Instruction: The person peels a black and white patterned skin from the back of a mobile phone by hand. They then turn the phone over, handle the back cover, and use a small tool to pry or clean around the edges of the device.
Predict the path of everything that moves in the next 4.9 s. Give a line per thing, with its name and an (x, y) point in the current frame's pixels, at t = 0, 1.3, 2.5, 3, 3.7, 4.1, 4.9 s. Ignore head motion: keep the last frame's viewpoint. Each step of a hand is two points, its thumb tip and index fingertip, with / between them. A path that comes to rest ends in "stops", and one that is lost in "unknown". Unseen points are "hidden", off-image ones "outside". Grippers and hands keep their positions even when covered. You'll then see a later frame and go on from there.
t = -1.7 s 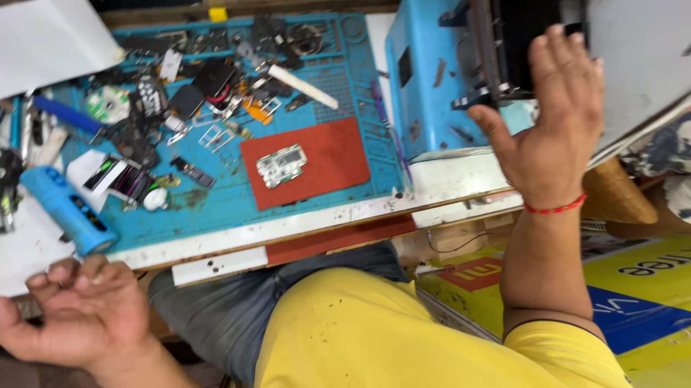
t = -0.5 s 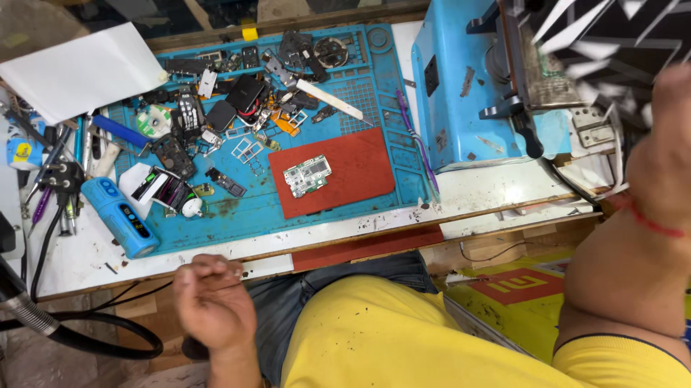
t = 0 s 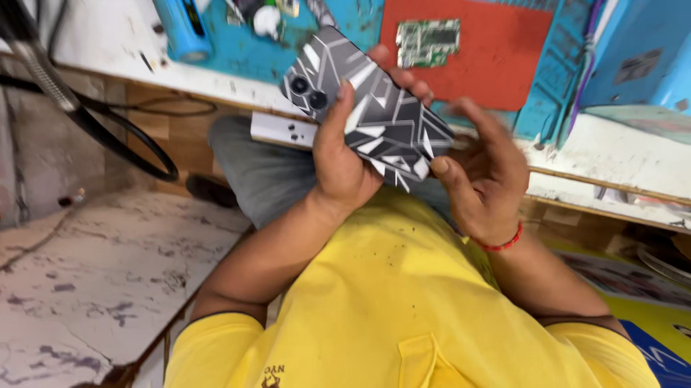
phone with black and white patterned skin: (367, 110) (378, 96) (386, 92) (386, 91) (383, 90) (403, 96) (416, 151)
left hand: (336, 84)/(384, 61) (406, 93)/(360, 55) (421, 87)/(374, 54) (419, 87)/(371, 54) (399, 85)/(382, 37) (365, 90)/(417, 47) (378, 109)/(449, 125)
right hand: (433, 159)/(454, 112) (455, 152)/(455, 145) (461, 151)/(463, 149) (461, 152)/(464, 146) (431, 167)/(441, 161) (428, 191)/(430, 184) (463, 104)/(468, 73)

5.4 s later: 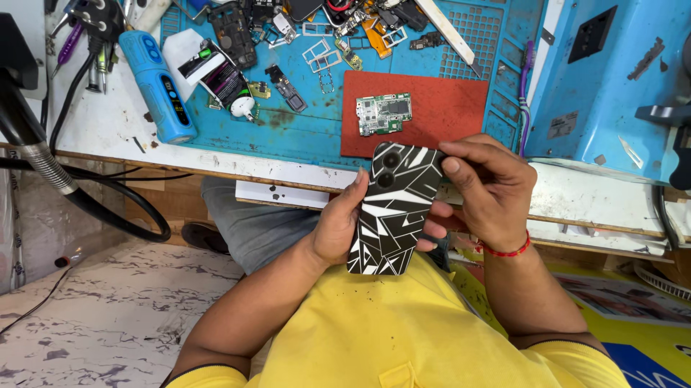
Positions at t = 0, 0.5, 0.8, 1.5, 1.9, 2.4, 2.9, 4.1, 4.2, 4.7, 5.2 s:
phone with black and white patterned skin: (393, 209) (384, 216) (401, 222) (390, 234) (390, 236) (388, 233) (383, 224) (379, 219) (377, 218) (382, 219) (368, 216)
left hand: (358, 168)/(430, 177) (349, 185)/(420, 189) (372, 264)/(410, 197) (372, 284)/(403, 202) (372, 285)/(402, 202) (369, 283)/(400, 202) (356, 262)/(403, 198) (345, 209)/(406, 200) (343, 206)/(405, 197) (357, 222)/(391, 201) (329, 199)/(399, 194)
right hand: (447, 163)/(445, 149) (440, 167)/(439, 158) (439, 205)/(449, 196) (428, 217)/(440, 208) (427, 221)/(438, 212) (421, 209)/(438, 209) (435, 201)/(439, 190) (438, 195)/(454, 170) (423, 191)/(439, 161) (407, 176)/(422, 174) (410, 187)/(428, 158)

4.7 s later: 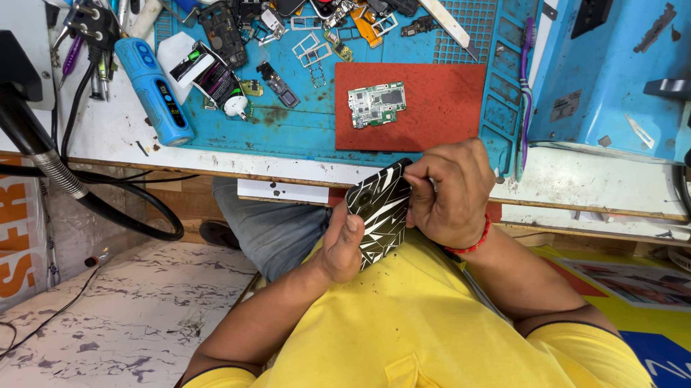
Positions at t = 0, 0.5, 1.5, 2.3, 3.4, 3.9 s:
phone with black and white patterned skin: (380, 213) (366, 211) (361, 200) (389, 205) stops
left hand: (355, 218)/(391, 194) (324, 197)/(398, 187) (330, 214)/(381, 171) (402, 256)/(379, 169) (408, 262)/(374, 162) (406, 256)/(377, 161)
right hand: (403, 169)/(418, 166) (407, 179)/(423, 150) (383, 202)/(413, 162) (405, 174)/(408, 161) (411, 192)/(415, 156) (409, 181)/(409, 167)

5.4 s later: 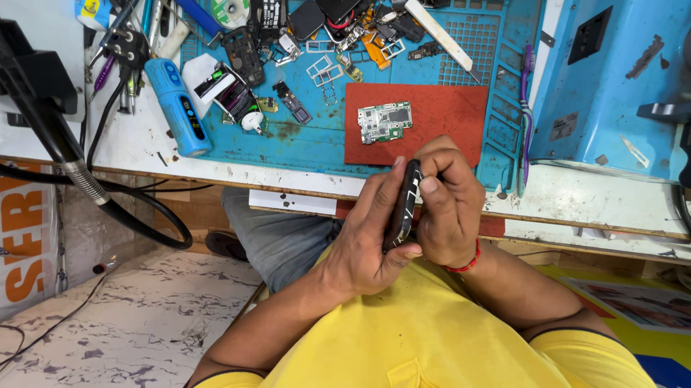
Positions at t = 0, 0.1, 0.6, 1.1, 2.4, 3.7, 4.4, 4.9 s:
phone with black and white patterned skin: (404, 207) (404, 208) (385, 201) (385, 202) (360, 245) (374, 242) (374, 245) (376, 270)
left hand: (422, 258)/(393, 163) (418, 260)/(394, 162) (377, 230)/(392, 170) (395, 258)/(376, 159) (347, 204)/(398, 232) (358, 211)/(404, 229) (363, 227)/(404, 234) (356, 259)/(388, 252)
right hand: (428, 181)/(421, 180) (427, 185)/(422, 182) (399, 199)/(407, 190) (400, 191)/(410, 173) (423, 223)/(404, 195) (431, 216)/(412, 193) (414, 205)/(416, 197) (404, 257)/(404, 247)

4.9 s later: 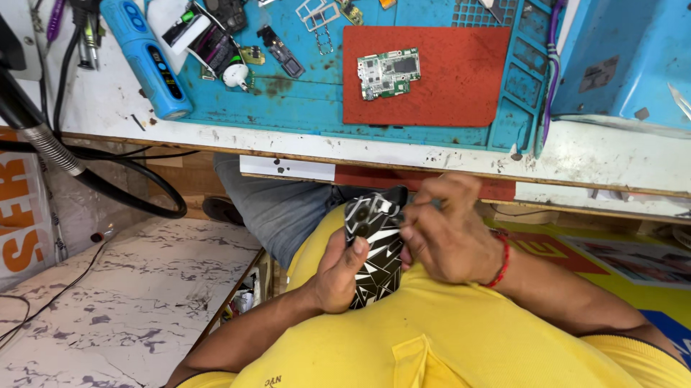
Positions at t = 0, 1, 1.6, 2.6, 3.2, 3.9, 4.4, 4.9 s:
phone with black and white patterned skin: (376, 248) (365, 222) (390, 203) (395, 207) (385, 203) (394, 212) (412, 130) (463, 91)
left hand: (355, 238)/(388, 229) (347, 223)/(391, 193) (389, 254)/(391, 161) (414, 253)/(387, 168) (403, 243)/(368, 160) (405, 250)/(385, 164) (425, 180)/(406, 79) (479, 126)/(480, 37)
right hand: (405, 234)/(406, 224) (422, 195)/(456, 149) (398, 208)/(418, 182) (416, 198)/(421, 189) (404, 215)/(406, 180) (407, 223)/(416, 216) (445, 153)/(456, 121) (495, 141)/(509, 119)

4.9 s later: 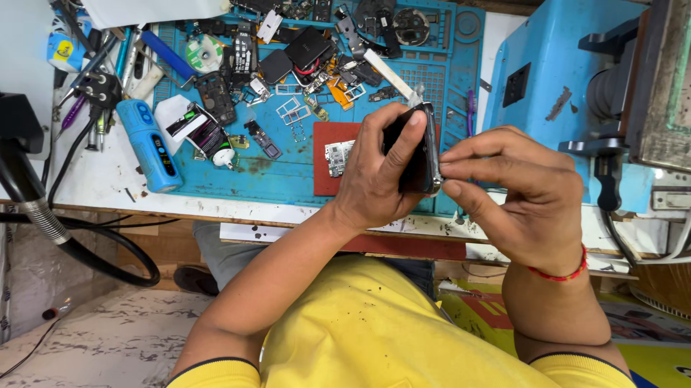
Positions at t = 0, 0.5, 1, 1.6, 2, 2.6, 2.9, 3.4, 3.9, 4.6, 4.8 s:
phone with black and white patterned skin: (418, 150) (429, 155) (445, 144) (426, 131) (435, 133) (403, 98) (414, 112) (417, 113) (395, 136) (363, 238) (359, 250)
left hand: (437, 176)/(422, 115) (456, 172)/(426, 88) (466, 158)/(455, 85) (455, 156)/(435, 70) (462, 155)/(430, 70) (425, 129)/(399, 37) (438, 146)/(420, 49) (425, 151)/(433, 55) (412, 165)/(421, 65) (341, 184)/(381, 173) (328, 200)/(369, 187)
right hand: (443, 184)/(450, 168) (439, 177)/(458, 168) (457, 157)/(473, 154) (433, 188)/(464, 165) (441, 157)/(462, 138) (443, 158)/(459, 156) (424, 137)/(442, 98) (414, 143)/(426, 140) (411, 143)/(450, 107) (379, 220)/(370, 210) (380, 246)/(366, 239)

